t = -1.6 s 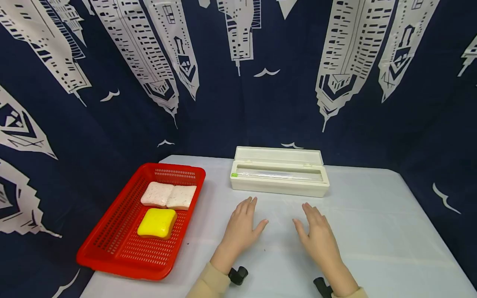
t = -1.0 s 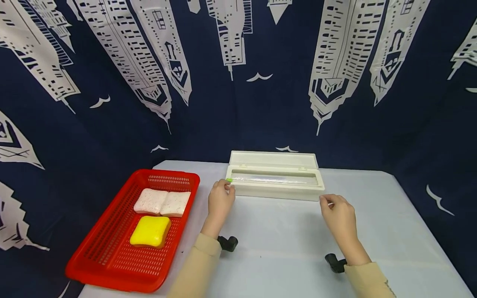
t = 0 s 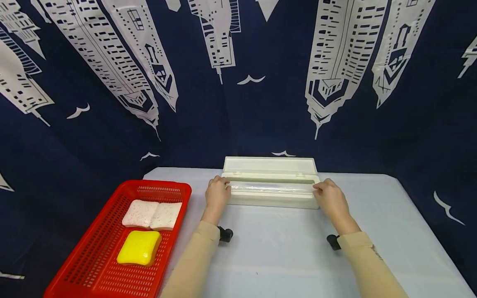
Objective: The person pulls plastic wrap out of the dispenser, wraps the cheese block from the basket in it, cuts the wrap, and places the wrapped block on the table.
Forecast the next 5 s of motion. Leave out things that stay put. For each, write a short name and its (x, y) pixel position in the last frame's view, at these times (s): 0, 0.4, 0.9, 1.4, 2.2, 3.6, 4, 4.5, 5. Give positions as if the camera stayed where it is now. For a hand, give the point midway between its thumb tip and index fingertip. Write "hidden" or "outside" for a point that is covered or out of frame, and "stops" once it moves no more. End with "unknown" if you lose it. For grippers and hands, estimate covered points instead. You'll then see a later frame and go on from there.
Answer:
right hand: (322, 189) (316, 187) (317, 180) (320, 178) (312, 181) (314, 176) (316, 176) (318, 187) (321, 194)

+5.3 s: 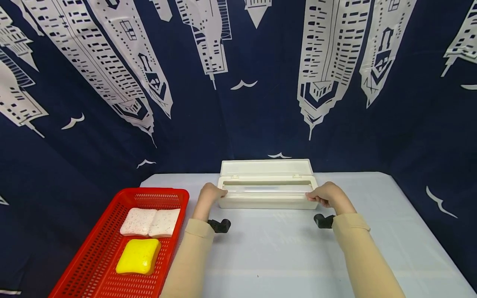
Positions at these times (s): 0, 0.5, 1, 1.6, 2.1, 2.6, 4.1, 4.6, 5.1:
clear plastic wrap sheet: (267, 192) (267, 190) (266, 180) (266, 162) (266, 149) (268, 146) (273, 246) (272, 257) (271, 257)
left hand: (227, 192) (231, 185) (227, 169) (220, 143) (213, 120) (208, 116) (210, 297) outside outside
right hand: (314, 197) (309, 186) (313, 164) (318, 137) (325, 112) (337, 106) outside outside outside

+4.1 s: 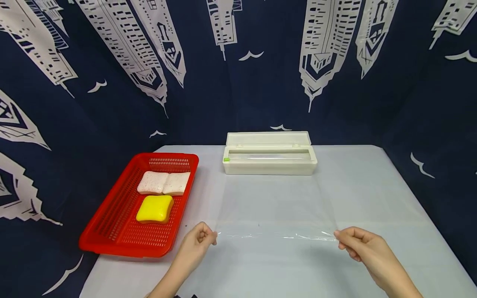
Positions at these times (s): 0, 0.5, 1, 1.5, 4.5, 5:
clear plastic wrap sheet: (274, 203) (272, 214) stops
left hand: (221, 235) (227, 256) (228, 258) (227, 255) (157, 205) (155, 207)
right hand: (339, 237) (333, 261) (327, 262) (323, 260) unknown

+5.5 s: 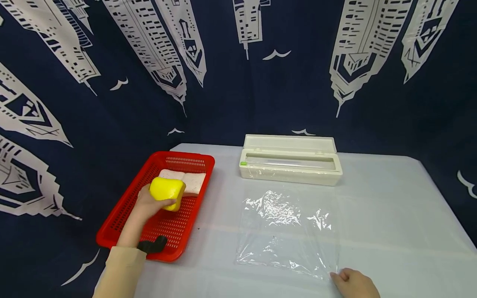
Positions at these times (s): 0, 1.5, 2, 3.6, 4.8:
yellow cheese block: (168, 193) (287, 222) (286, 226) stops
clear plastic wrap sheet: (288, 227) (288, 227) (288, 227) (288, 225) (287, 215)
left hand: (168, 194) (290, 220) (290, 222) (243, 261) (244, 219)
right hand: (342, 281) (343, 281) (342, 280) (343, 281) (344, 236)

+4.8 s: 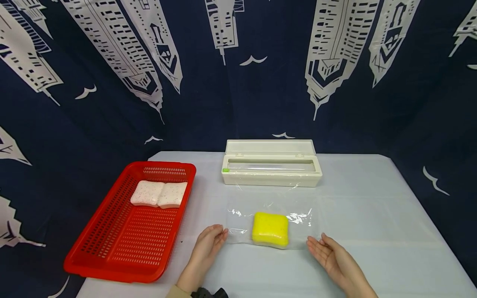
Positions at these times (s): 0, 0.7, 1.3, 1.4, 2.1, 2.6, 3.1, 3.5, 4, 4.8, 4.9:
yellow cheese block: (271, 230) (271, 230) (271, 230) (271, 230) (271, 230) (270, 229) (271, 218) (271, 208) (271, 200) (271, 194) (271, 194)
clear plastic wrap sheet: (271, 219) (270, 218) (270, 219) (270, 219) (270, 219) (271, 218) (271, 208) (271, 200) (271, 194) (271, 190) (270, 190)
left hand: (228, 227) (250, 233) (262, 239) (262, 238) (262, 241) (263, 238) (263, 222) (265, 205) (265, 192) (263, 186) (262, 186)
right hand: (326, 236) (306, 237) (291, 240) (291, 240) (291, 244) (291, 241) (293, 221) (289, 210) (289, 193) (288, 185) (288, 184)

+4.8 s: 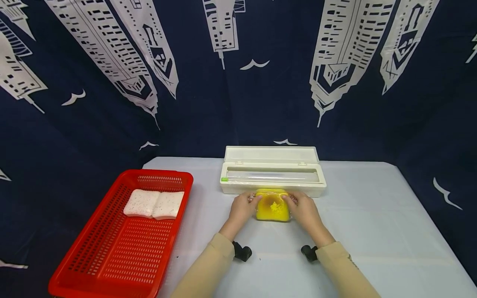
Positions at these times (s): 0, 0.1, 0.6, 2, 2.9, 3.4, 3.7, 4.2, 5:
small green cutter slider: (224, 179) (224, 179) (224, 179) (225, 181) (230, 181) (242, 181) (269, 182) (290, 182) (322, 182)
left hand: (264, 196) (263, 195) (232, 180) (240, 180) stops
right hand: (291, 195) (291, 194) (280, 185) (231, 182) (237, 181) (250, 181) (275, 182) (296, 183) (335, 189)

